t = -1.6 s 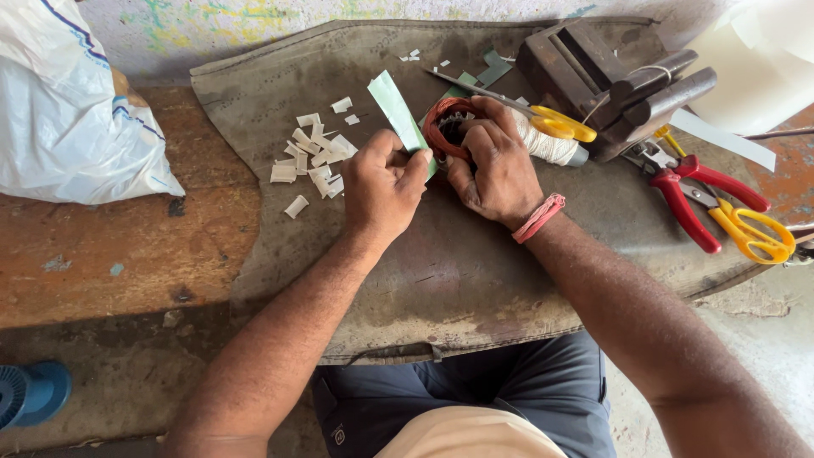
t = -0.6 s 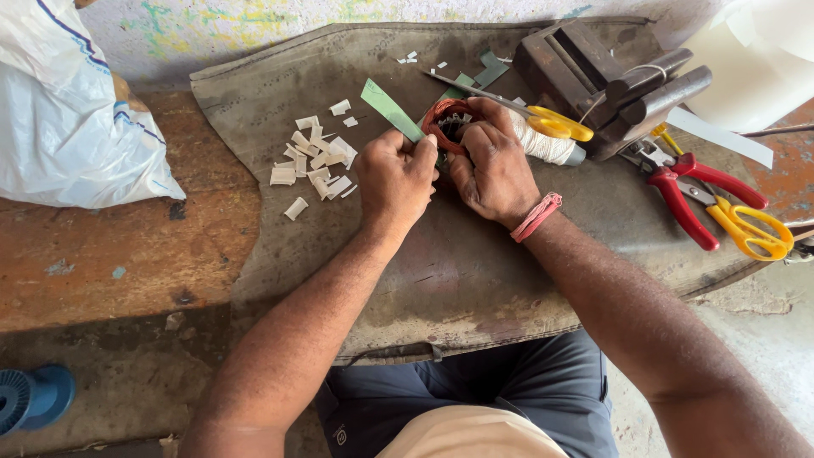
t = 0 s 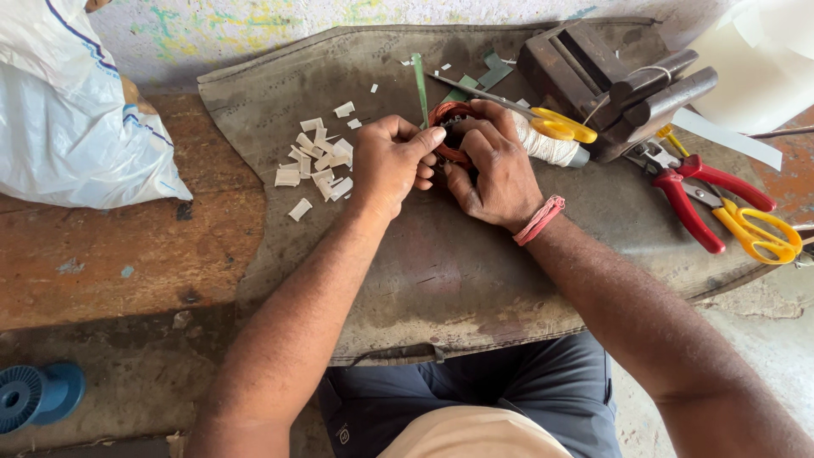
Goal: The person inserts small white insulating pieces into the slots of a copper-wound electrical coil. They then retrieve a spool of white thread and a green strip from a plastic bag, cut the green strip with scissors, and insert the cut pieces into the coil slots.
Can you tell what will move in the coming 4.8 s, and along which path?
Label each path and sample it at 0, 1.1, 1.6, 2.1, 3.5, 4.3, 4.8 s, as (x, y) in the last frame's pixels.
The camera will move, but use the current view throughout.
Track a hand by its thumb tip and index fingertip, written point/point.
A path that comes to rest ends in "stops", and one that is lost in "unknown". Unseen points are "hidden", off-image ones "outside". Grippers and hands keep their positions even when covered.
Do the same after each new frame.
green insulating strip: (422, 99) (448, 91) (458, 87) stops
copper-wound stator coil: (454, 136) (457, 146) (460, 150) (458, 152) (462, 146) (456, 152) (458, 156)
left hand: (440, 130)/(427, 144) (432, 74)/(410, 87) (448, 108)/(438, 108) (449, 106)/(440, 117) (432, 123)/(430, 123) (415, 137)/(421, 125) (436, 159)/(437, 146)
right hand: (453, 170)/(457, 143) (483, 125)/(502, 100) (463, 123)/(472, 107) (446, 124)/(475, 112) (499, 72)/(492, 61) (460, 135)/(453, 119) (445, 136)/(449, 123)

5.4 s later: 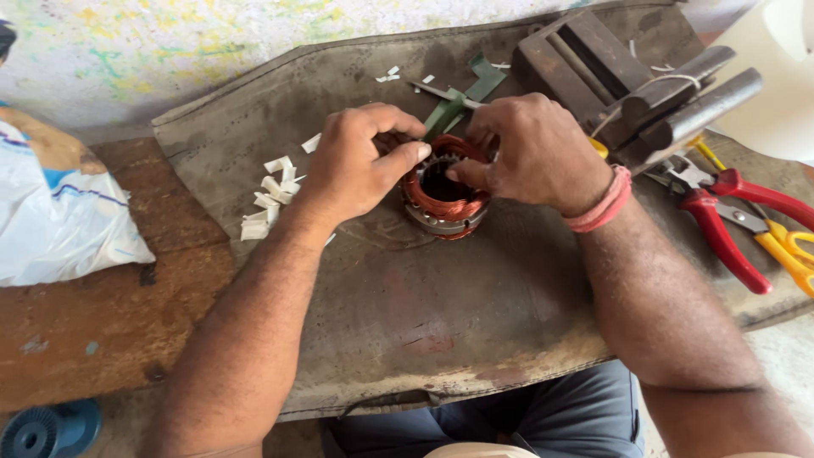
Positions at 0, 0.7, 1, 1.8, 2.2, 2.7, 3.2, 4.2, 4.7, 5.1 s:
left hand: (421, 147)/(416, 135) (411, 140)/(403, 140) (419, 140)/(409, 147) (430, 147)/(421, 147) (428, 147)/(420, 149) (429, 148)/(418, 147) (434, 144)/(422, 149) (411, 194)/(413, 135) (422, 190)/(424, 146) (419, 183)/(418, 145)
right hand: (460, 163)/(477, 139) (469, 162)/(481, 146) (472, 163)/(478, 149) (477, 107)/(481, 101) (477, 125)/(453, 123) (484, 138)/(456, 133) (479, 136)/(456, 131) (466, 137)/(474, 135) (460, 137)/(460, 137) (455, 135)/(449, 136)

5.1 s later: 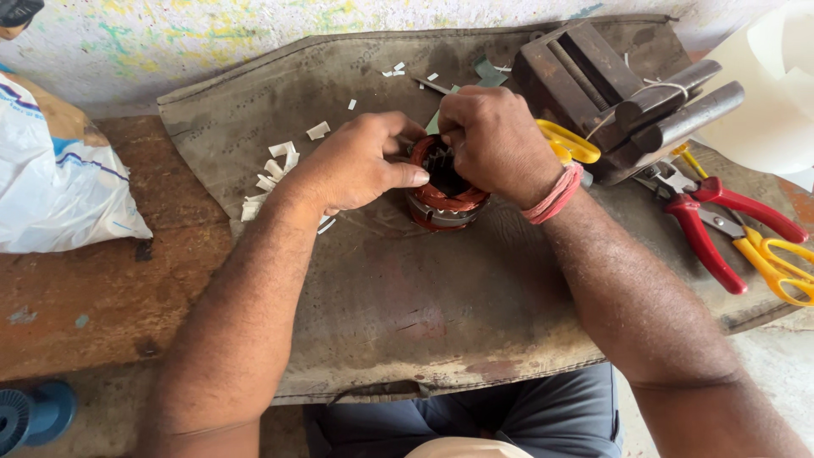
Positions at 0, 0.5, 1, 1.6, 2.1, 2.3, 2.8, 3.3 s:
left hand: (422, 172)/(421, 136) (411, 141)/(420, 137) (409, 145)/(421, 140) (443, 144)/(428, 139) (438, 143)/(433, 136) (440, 140)/(433, 134) (415, 126)/(404, 107) (439, 170)/(425, 135)
right hand: (458, 128)/(452, 128) (461, 132)/(454, 122) (469, 151)/(457, 143) (481, 134)/(490, 130) (476, 145)/(487, 145) (476, 144)/(482, 142) (468, 134)/(473, 116) (469, 154)/(474, 139)

